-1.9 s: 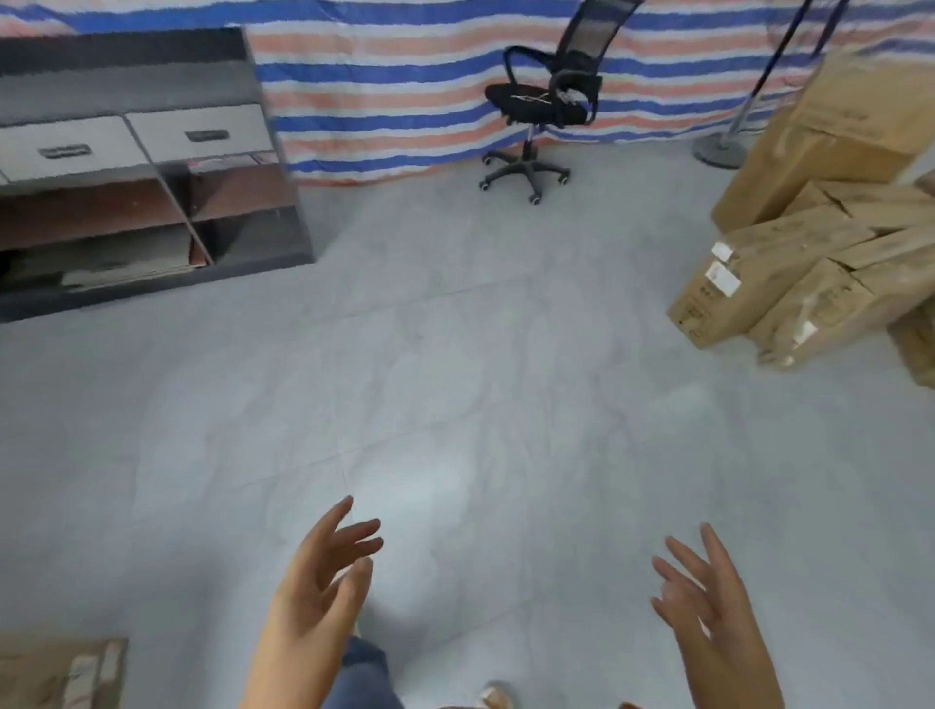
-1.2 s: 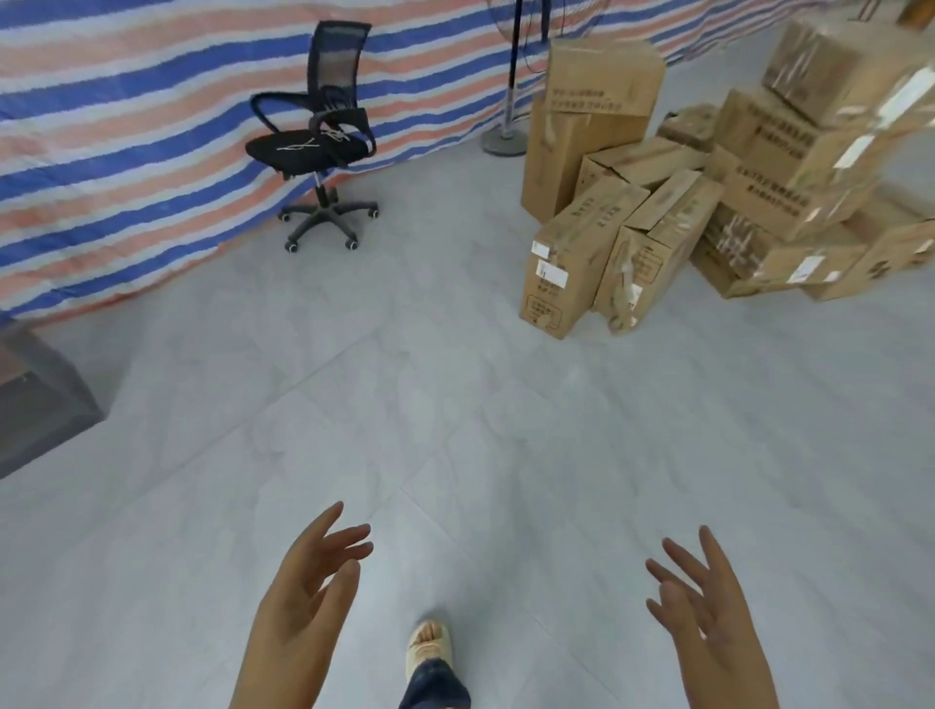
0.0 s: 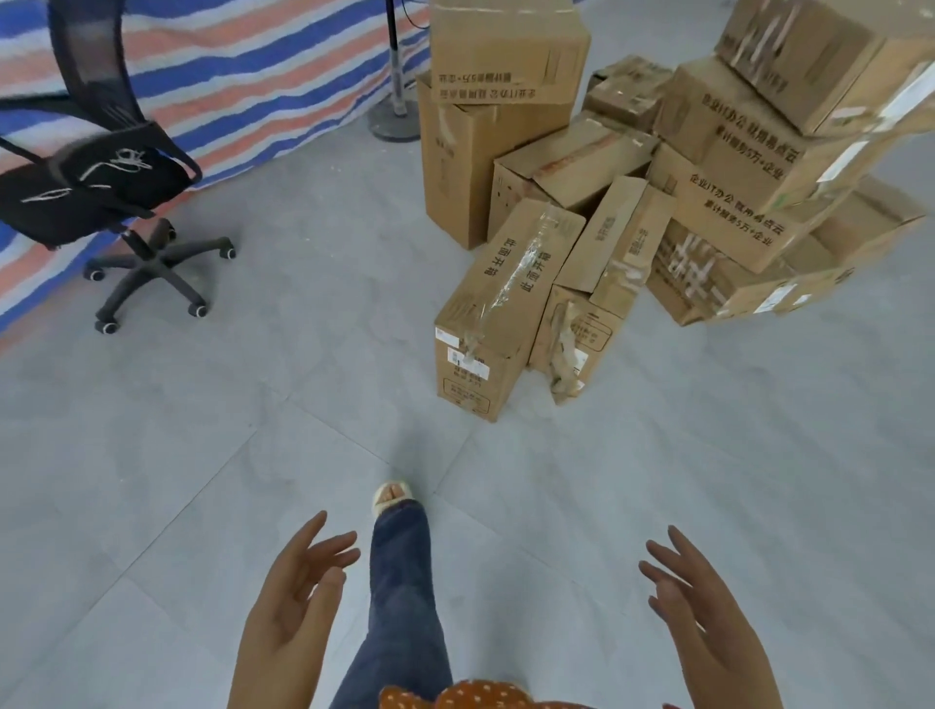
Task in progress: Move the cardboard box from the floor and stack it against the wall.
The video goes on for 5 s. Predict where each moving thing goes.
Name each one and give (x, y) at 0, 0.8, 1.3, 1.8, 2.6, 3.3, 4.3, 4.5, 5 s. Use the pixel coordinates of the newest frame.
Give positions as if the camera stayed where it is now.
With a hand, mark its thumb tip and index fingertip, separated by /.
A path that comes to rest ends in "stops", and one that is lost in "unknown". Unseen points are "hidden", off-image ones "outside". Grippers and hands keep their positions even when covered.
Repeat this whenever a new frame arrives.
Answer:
narrow taped cardboard box with white labels: (504, 304) (504, 304) (518, 301) (488, 283) (398, 258) (60, 658) hidden hidden hidden
left hand: (344, 577)/(344, 510) (424, 303)/(424, 301) (454, 307)/(454, 309) (426, 260)/(429, 254) (350, 254)/(349, 239) outside unknown
right hand: (651, 582)/(654, 531) (520, 330)/(531, 325) (506, 324)/(515, 332) (507, 284)/(509, 286) (474, 236)/(469, 240) (161, 611)/(135, 621) unknown

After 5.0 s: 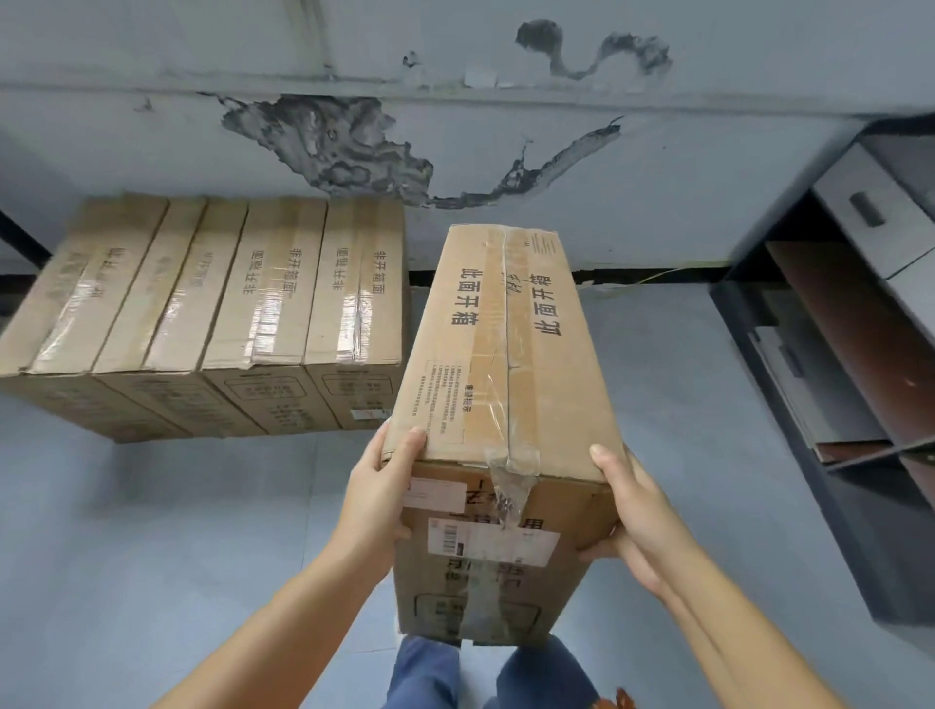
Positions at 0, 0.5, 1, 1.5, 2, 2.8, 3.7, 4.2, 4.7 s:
narrow taped cardboard box with white labels: (504, 409) (497, 268) (463, 263) (448, 297) (442, 280) stops
left hand: (415, 423)/(416, 400) (445, 261)/(443, 251) (432, 285)/(423, 280) (418, 359)/(422, 369) (406, 360)/(411, 354) (408, 223)/(405, 221) (383, 225)/(397, 207) unknown
right hand: (593, 441)/(582, 427) (567, 271)/(560, 274) (508, 279)/(509, 292) (488, 354)/(495, 347) (478, 339)/(481, 337) (545, 218)/(534, 206) (543, 282)/(588, 269) (518, 583)/(618, 604) unknown

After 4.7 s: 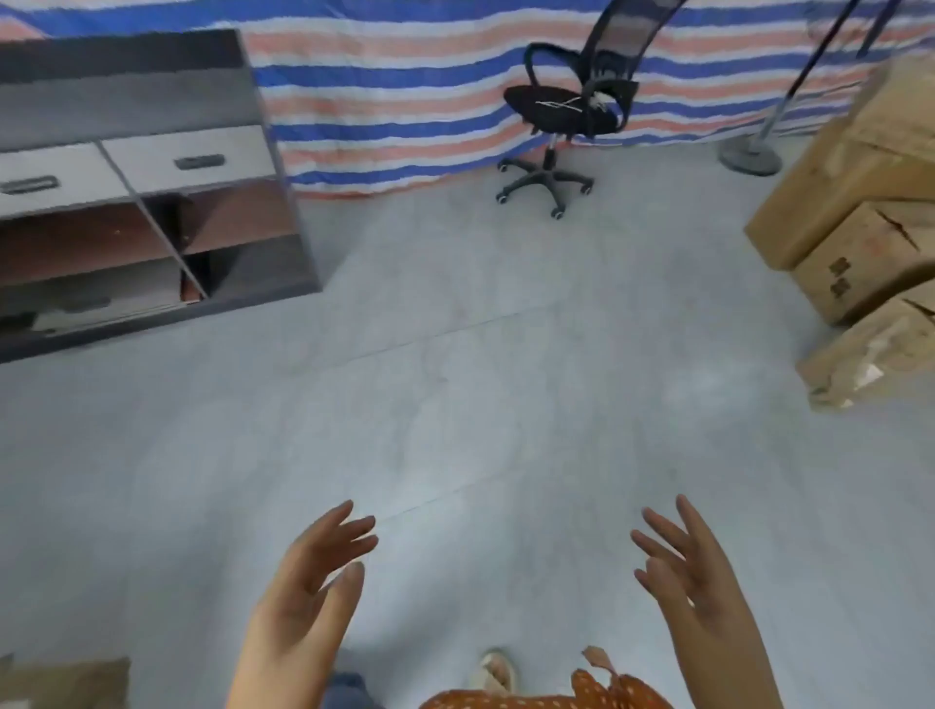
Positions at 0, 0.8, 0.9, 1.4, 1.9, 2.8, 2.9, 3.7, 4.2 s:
narrow cardboard box with loose flap and dangling tape: (877, 351) (877, 351) (877, 351) (877, 351) (877, 351) (877, 351) (877, 351) (913, 343) outside
left hand: (381, 560)/(372, 511) (741, 291)/(778, 272) (752, 279)/(788, 262) outside outside outside outside outside outside
right hand: (649, 553)/(673, 489) outside outside outside outside outside outside outside outside

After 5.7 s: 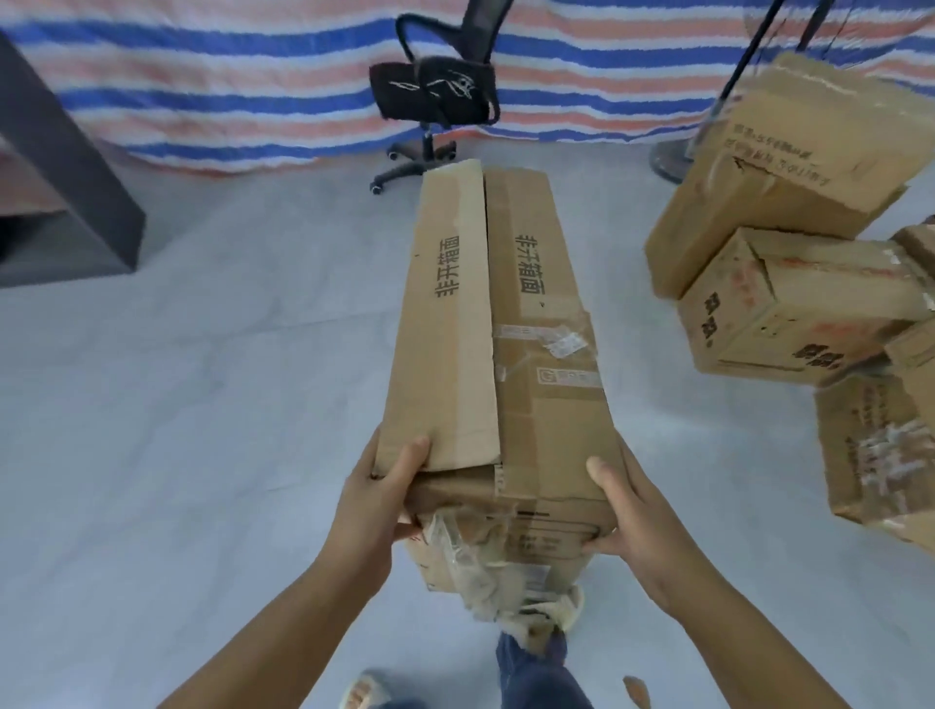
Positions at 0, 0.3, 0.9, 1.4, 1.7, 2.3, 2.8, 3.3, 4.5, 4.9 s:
narrow cardboard box with loose flap and dangling tape: (494, 365) (228, 397) outside outside outside outside outside outside outside outside
left hand: (431, 434)/(425, 414) (40, 529)/(51, 499) outside outside outside outside outside outside outside outside
right hand: (596, 454)/(590, 422) (286, 469)/(279, 436) outside outside outside outside outside outside outside outside

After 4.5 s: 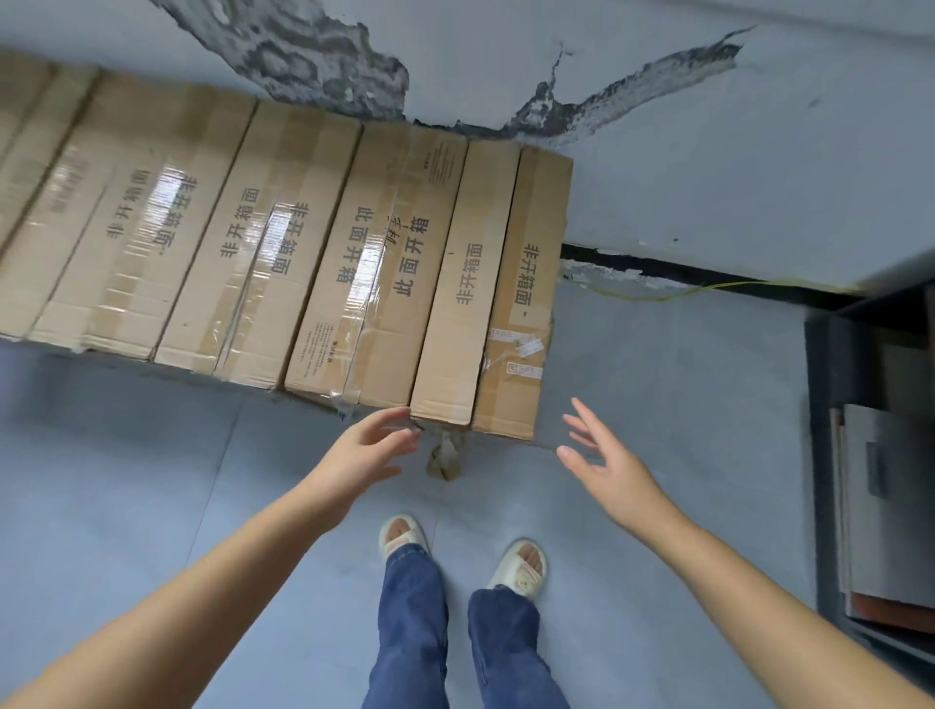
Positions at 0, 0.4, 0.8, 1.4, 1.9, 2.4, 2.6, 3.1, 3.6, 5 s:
left hand: (414, 431)/(418, 408) outside/(361, 582) outside (257, 650)/(357, 545) outside unknown
right hand: (557, 449)/(569, 397) outside/(878, 620) outside outside unknown

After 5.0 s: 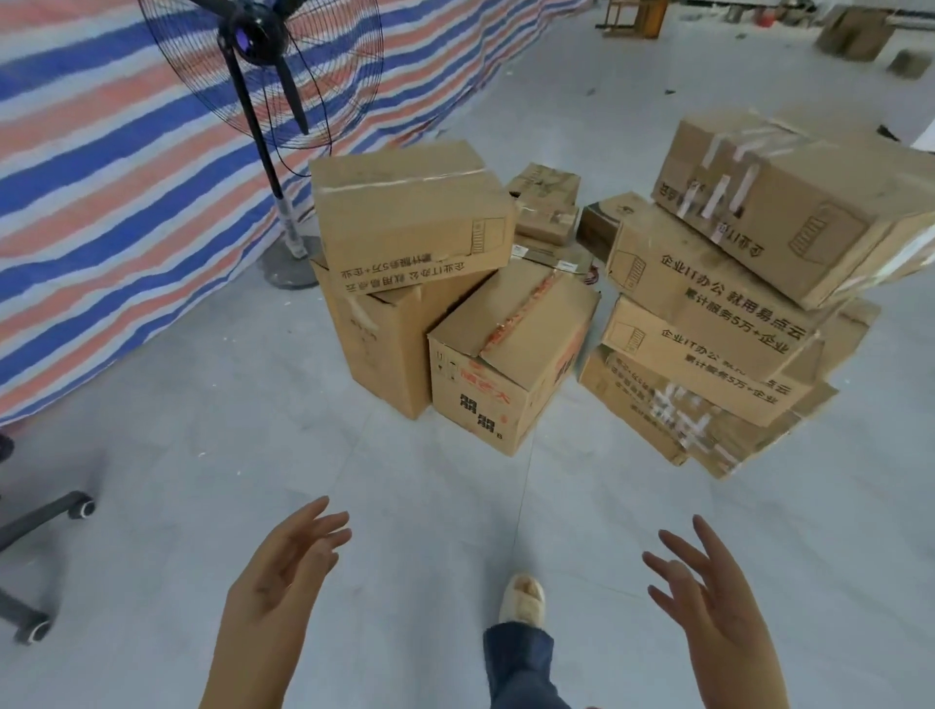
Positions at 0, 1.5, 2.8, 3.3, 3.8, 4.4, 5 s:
wide cardboard box with clear tape seam: (412, 215) (410, 189) (256, 247) (207, 584) outside hidden hidden
left hand: (322, 551)/(343, 511) (331, 207)/(326, 212) (206, 321)/(212, 357) outside outside unknown
right hand: (691, 596)/(691, 515) (502, 173)/(509, 194) (347, 174)/(336, 172) (247, 356)/(230, 363) outside unknown

